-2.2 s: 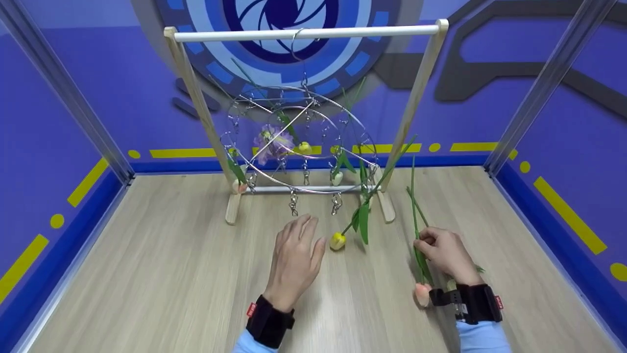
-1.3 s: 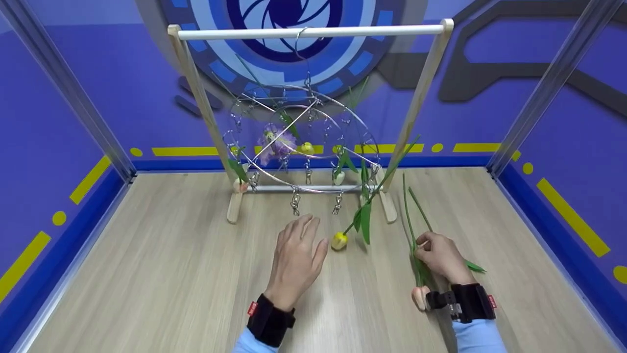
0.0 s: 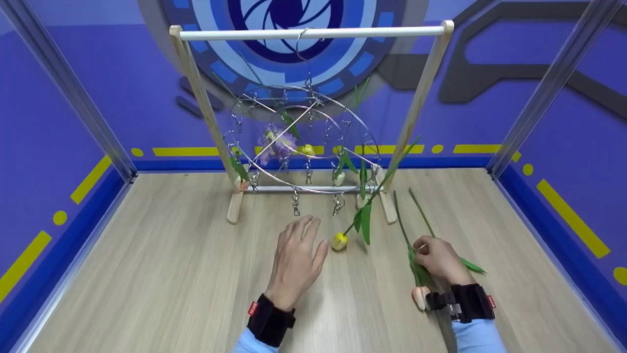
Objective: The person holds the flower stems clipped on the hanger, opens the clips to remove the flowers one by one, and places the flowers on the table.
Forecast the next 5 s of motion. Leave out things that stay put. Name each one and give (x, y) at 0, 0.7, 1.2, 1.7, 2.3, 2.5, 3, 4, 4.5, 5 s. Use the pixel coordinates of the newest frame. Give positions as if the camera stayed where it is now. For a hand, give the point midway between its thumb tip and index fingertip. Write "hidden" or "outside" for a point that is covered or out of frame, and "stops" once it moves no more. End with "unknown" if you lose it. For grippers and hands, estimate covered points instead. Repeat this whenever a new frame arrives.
yellow tulip: (369, 201) (369, 201) (369, 201) (369, 201) (369, 201) (369, 201) (369, 201) (365, 209) (366, 219) (363, 222)
left hand: (326, 233) (325, 232) (327, 233) (339, 233) (355, 231) (355, 231) (351, 230) (347, 230) (346, 227) (346, 225)
right hand: (417, 256) (416, 251) (407, 245) (394, 234) (386, 222) (386, 219) (379, 219) (370, 217) (370, 221) (364, 227)

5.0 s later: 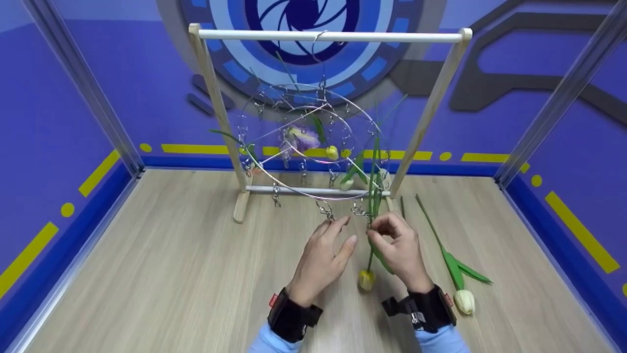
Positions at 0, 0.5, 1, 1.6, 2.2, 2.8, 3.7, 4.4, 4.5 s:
yellow tulip: (372, 227) (367, 229) (362, 230) (357, 234) stops
right hand: (373, 232) (369, 233) (364, 238) (357, 242) stops

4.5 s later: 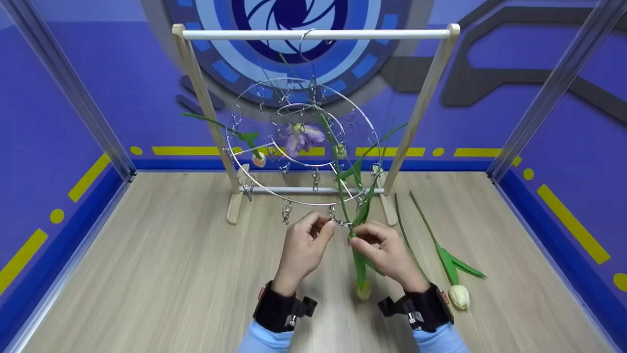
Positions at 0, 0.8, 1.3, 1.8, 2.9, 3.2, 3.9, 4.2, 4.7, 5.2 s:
yellow tulip: (352, 233) (352, 234) (352, 235) (352, 236) (352, 237) (353, 237) (354, 238) (354, 238) (364, 236) (374, 236)
right hand: (354, 241) (354, 241) (355, 242) (354, 244) (354, 245) (355, 245) (355, 246) (355, 246) (364, 244) (375, 243)

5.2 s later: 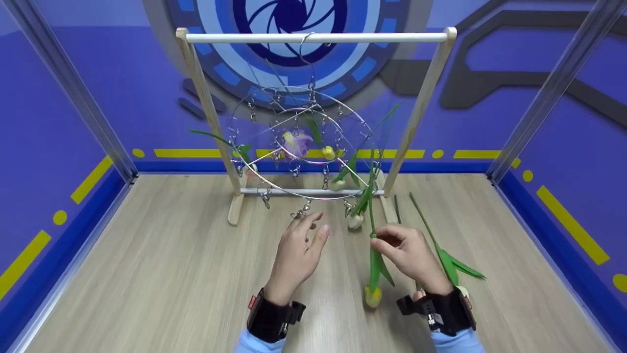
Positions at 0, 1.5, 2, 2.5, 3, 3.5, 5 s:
yellow tulip: (373, 236) (396, 239) (393, 241) (390, 245) (387, 250) (384, 253) (380, 256)
right hand: (374, 243) (398, 241) (394, 242) (392, 245) (390, 251) (389, 255) (388, 258)

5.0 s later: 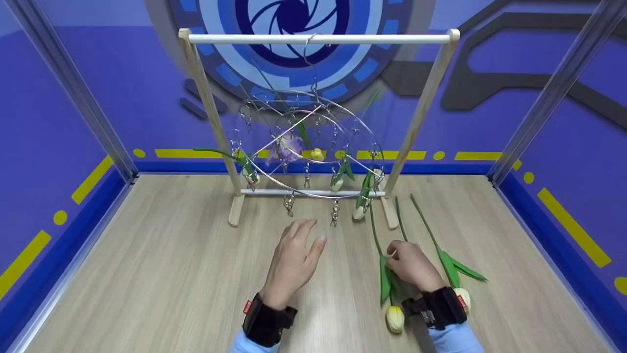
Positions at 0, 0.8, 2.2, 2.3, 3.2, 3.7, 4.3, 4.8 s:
yellow tulip: (382, 258) (372, 210) stops
right hand: (389, 260) (384, 254) (325, 242) (322, 240) (329, 226) (341, 220) (367, 210) (377, 206)

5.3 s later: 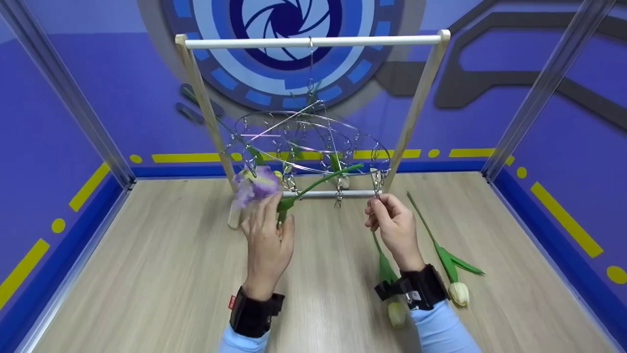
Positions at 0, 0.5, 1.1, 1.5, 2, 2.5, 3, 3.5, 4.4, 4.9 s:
peach tulip: (298, 195) (303, 196) (315, 202) (325, 210) (333, 212) (337, 212) (336, 209) (333, 209) stops
left hand: (291, 209) (300, 212) (309, 221) (319, 227) (324, 227) (322, 212) stops
right hand: (374, 205) (352, 213) (322, 215) (323, 216) (330, 218) (330, 222) (328, 224) (326, 226) stops

